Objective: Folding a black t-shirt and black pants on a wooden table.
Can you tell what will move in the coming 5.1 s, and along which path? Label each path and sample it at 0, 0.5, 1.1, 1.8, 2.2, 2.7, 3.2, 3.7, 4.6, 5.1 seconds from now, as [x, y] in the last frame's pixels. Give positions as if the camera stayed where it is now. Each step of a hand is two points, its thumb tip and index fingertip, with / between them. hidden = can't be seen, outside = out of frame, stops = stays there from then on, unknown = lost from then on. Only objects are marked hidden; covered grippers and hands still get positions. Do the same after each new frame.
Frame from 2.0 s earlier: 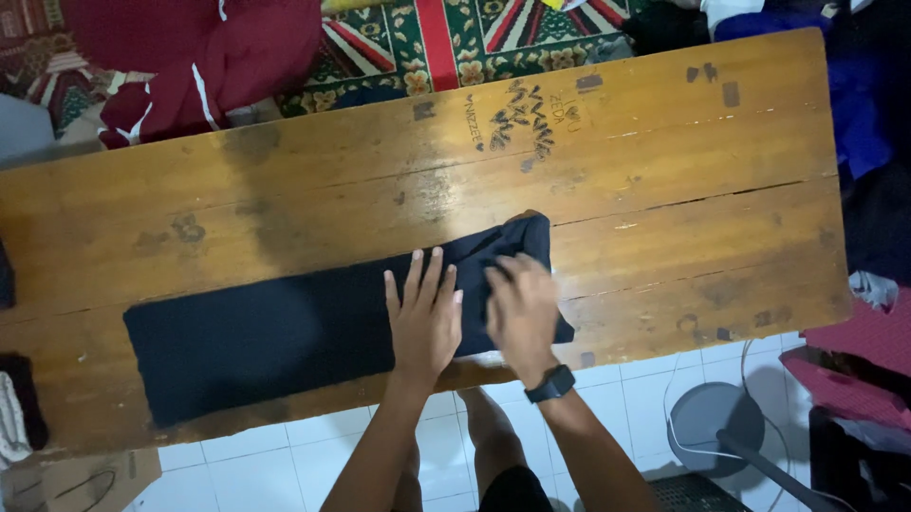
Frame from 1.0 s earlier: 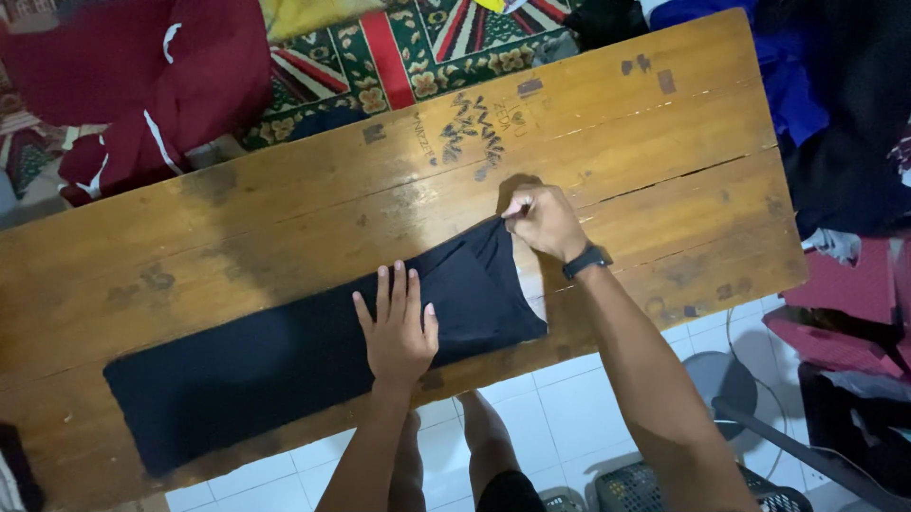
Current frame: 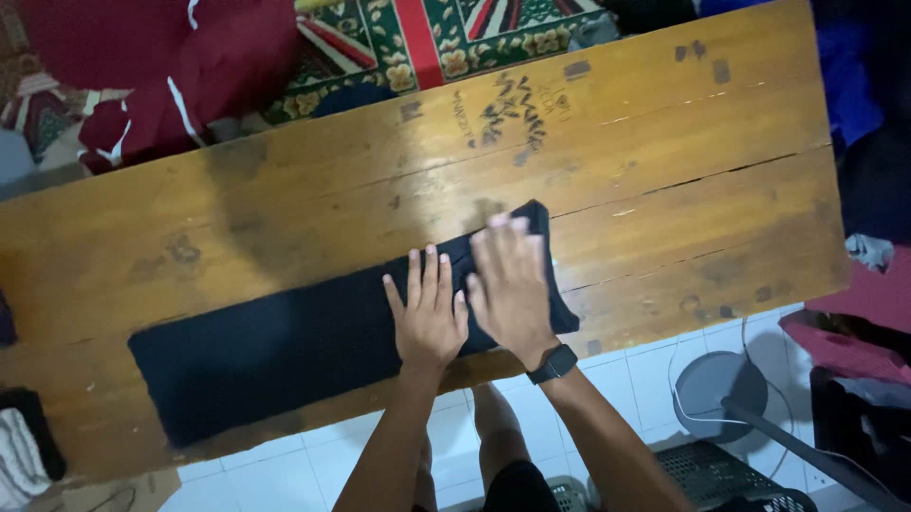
black t-shirt with colorful lettering: [349, 330] [357, 335] [349, 389] [308, 410] [380, 360] [399, 339] [396, 336] [404, 329] [404, 335] [398, 329]
left hand: [457, 292]/[442, 257] [282, 351]/[255, 316] [169, 445]/[141, 442] outside/[180, 470] [284, 407]/[270, 378] [312, 373]/[285, 333] [325, 367]/[296, 321] [278, 323]/[275, 306] [273, 326]/[268, 319] [264, 315]/[254, 295]
right hand: [472, 278]/[486, 234] [470, 288]/[470, 243] [236, 452]/[215, 425] [245, 413]/[245, 405] [370, 360]/[370, 344] [379, 356]/[390, 327] [314, 406]/[298, 369] [334, 355]/[344, 308] [378, 307]/[374, 289] [360, 294]/[383, 269]

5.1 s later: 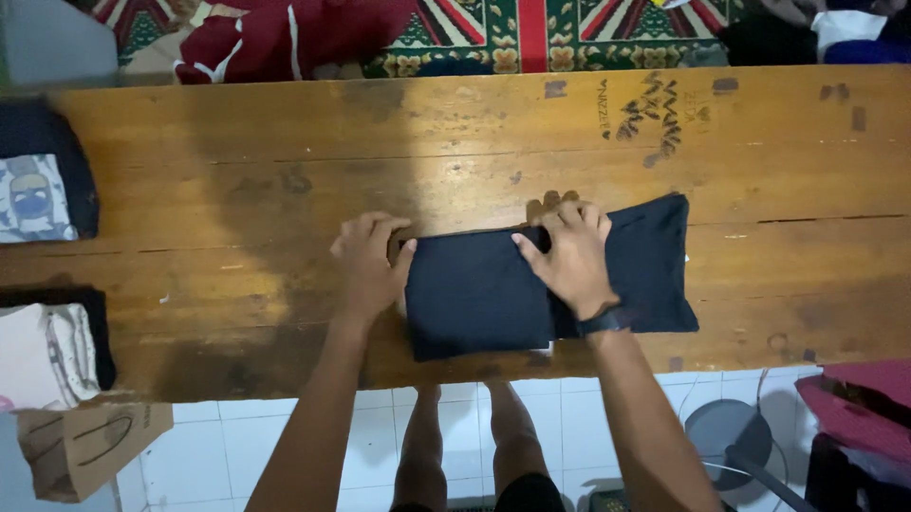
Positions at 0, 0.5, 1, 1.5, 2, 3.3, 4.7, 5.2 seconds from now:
black t-shirt with colorful lettering: [548, 282] [549, 278] [541, 277] [541, 281] [502, 298] [471, 312] [426, 381] [500, 383]
left hand: [412, 245]/[405, 224] [453, 279]/[441, 233] [457, 293]/[450, 260] [415, 305]/[392, 276] [389, 331]/[386, 311] [452, 310]/[436, 266] [488, 486]/[470, 459] [410, 495]/[388, 452]
right hand: [518, 240]/[540, 222] [463, 282]/[496, 236] [467, 281]/[495, 234] [475, 280]/[498, 242] [424, 300]/[438, 267] [528, 306]/[517, 288] [488, 449]/[456, 402] [528, 510]/[486, 465]

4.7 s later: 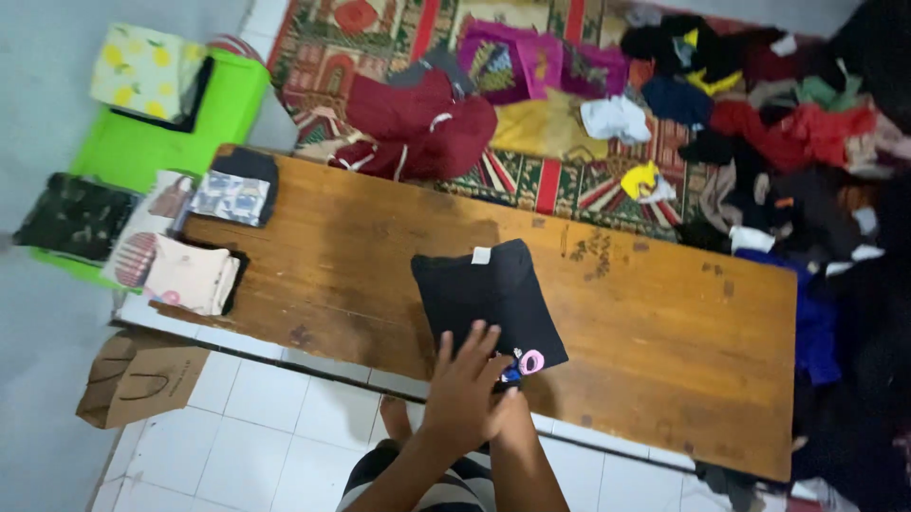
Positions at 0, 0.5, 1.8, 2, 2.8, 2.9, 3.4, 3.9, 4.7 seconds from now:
black t-shirt with colorful lettering: [484, 310] [534, 280] [573, 320] [564, 322] [525, 332] [497, 335] [248, 398] [39, 457] [81, 337]
left hand: [509, 390]/[502, 359] [467, 344]/[457, 329] [536, 389]/[517, 390] [514, 376]/[505, 384] [463, 353]/[471, 348] [447, 353]/[456, 344] [204, 431]/[222, 395] outside [73, 366]/[61, 357]
right hand: [512, 379]/[497, 339] [535, 385]/[516, 339] [585, 397]/[563, 364] [585, 398]/[563, 366] [549, 355]/[518, 327] [522, 342]/[487, 315] [279, 315]/[241, 307] [59, 376]/[50, 379] [87, 313]/[82, 292]

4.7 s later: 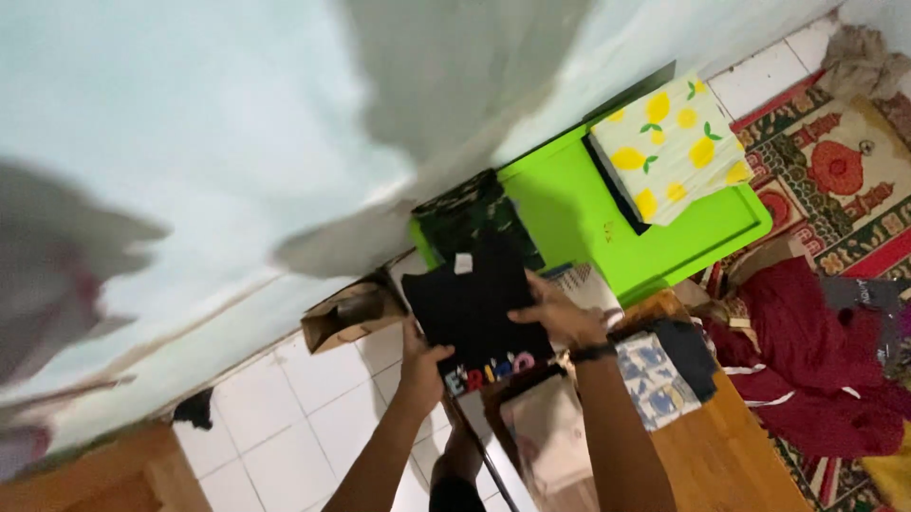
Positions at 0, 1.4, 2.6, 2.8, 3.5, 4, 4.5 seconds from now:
black t-shirt with colorful lettering: [475, 321] [474, 237] [472, 225] [479, 226] [480, 236] stops
left hand: [452, 350]/[428, 306] [459, 267]/[446, 266] [491, 258]/[460, 220] [504, 297]/[512, 254] [471, 300]/[463, 299] [472, 293]/[468, 296] [470, 284]/[472, 296]
right hand: [511, 317]/[505, 269] [509, 238]/[518, 210] [525, 225]/[522, 194] [587, 245]/[585, 228] [545, 251]/[551, 244] [545, 256]/[549, 254] [544, 257]/[545, 256]

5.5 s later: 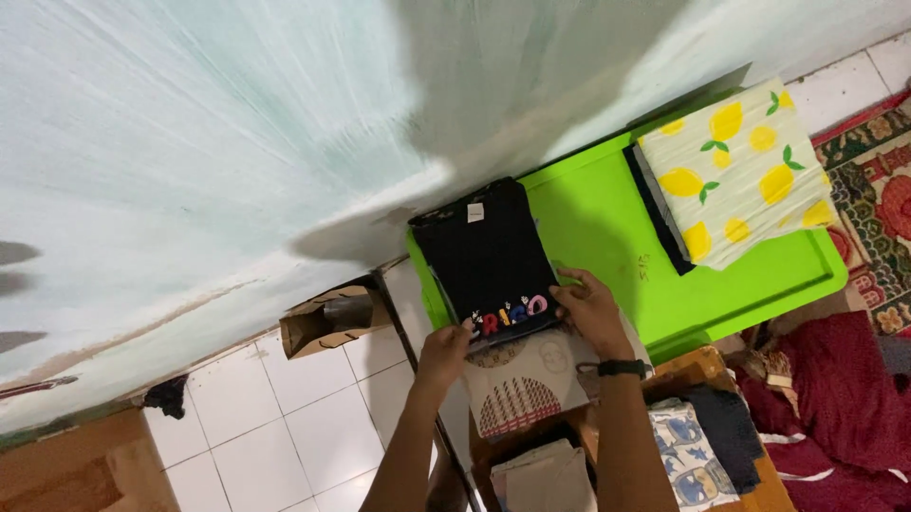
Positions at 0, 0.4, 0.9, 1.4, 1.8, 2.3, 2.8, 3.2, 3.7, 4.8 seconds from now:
black t-shirt with colorful lettering: [488, 262] [493, 251] [498, 242] stops
left hand: [472, 320]/[466, 350] [526, 320]/[518, 276] [493, 381]/[462, 324] outside/[397, 502] outside outside outside outside outside outside
right hand: [554, 291]/[558, 272] [530, 275]/[555, 252] [560, 325]/[589, 293] outside outside outside outside outside outside outside

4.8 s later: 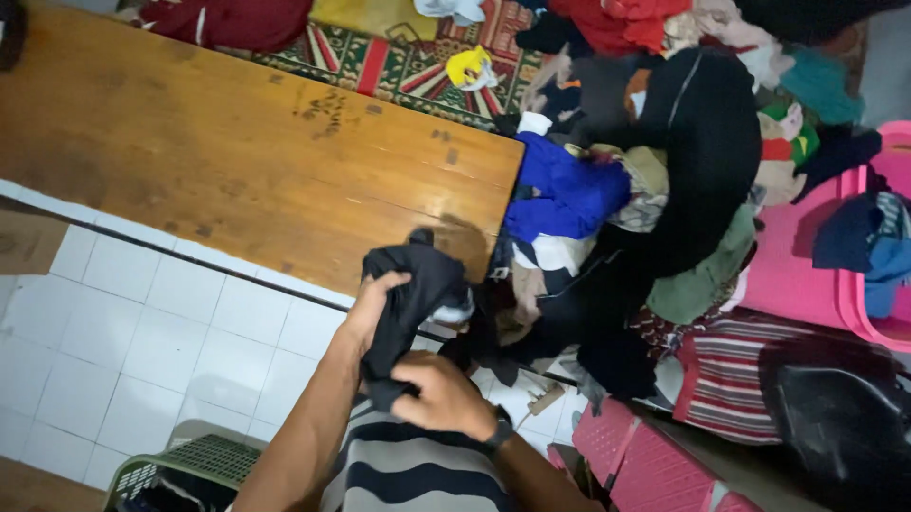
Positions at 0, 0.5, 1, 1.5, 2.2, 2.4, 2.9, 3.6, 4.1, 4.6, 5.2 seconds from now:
black pants: [410, 306] [184, 163] [172, 159] [188, 173] [200, 207] [223, 208] [255, 211] [255, 205] [230, 234] [204, 258] [211, 265]
left hand: [411, 277]/[420, 274] [27, 193]/outside [161, 229]/[162, 209] [185, 285]/[192, 260] [41, 250]/[83, 229] [115, 273]/[131, 254] [121, 400]/[138, 391] outside outside outside outside
right hand: [391, 398]/[389, 385] [298, 241]/[306, 220] [77, 138]/[84, 130] [179, 314]/[194, 265] [253, 308]/[251, 287] [269, 306]/[268, 295] [308, 292]/[302, 279] [281, 289]/[276, 272] [254, 297]/[253, 277] [236, 293]/[234, 272] [222, 276]/[218, 253]

